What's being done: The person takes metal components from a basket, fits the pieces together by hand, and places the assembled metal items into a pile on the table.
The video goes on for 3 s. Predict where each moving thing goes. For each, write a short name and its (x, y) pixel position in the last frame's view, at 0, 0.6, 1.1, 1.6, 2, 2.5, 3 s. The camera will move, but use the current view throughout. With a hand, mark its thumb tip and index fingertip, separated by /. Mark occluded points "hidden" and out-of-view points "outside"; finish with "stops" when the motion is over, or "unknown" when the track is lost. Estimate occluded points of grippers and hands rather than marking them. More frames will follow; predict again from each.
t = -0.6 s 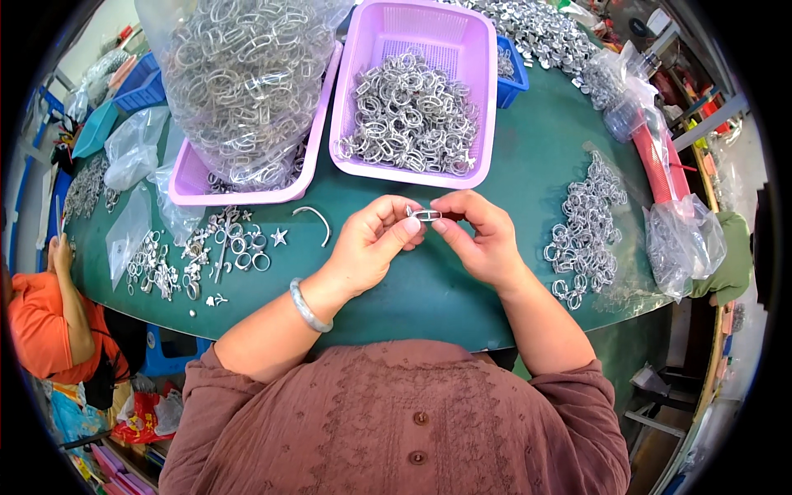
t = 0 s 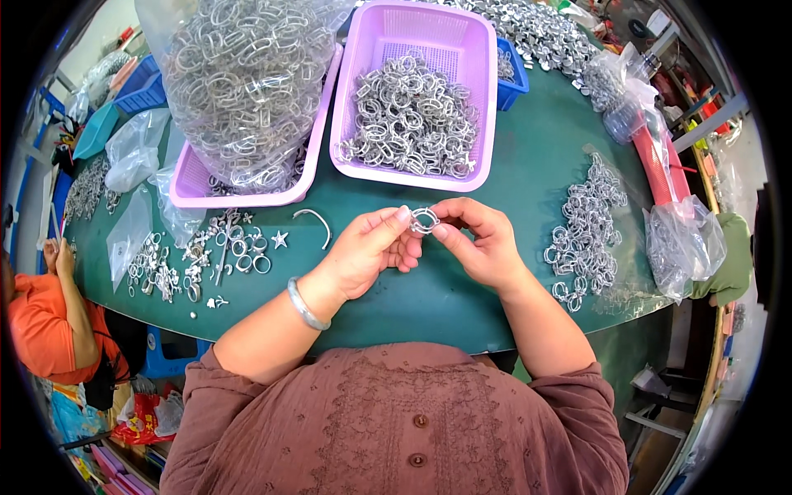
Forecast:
left hand: (400, 208)/(420, 231) (401, 207)/(413, 248) (396, 204)/(400, 249) (399, 209)/(397, 254) (401, 211)/(401, 256) (392, 206)/(399, 250) (408, 218)/(413, 260)
right hand: (437, 229)/(433, 213) (437, 227)/(431, 214) (435, 230)/(434, 216) (432, 232)/(432, 219) (432, 228)/(429, 224) (483, 106)/(484, 105) (587, 199)/(585, 193)

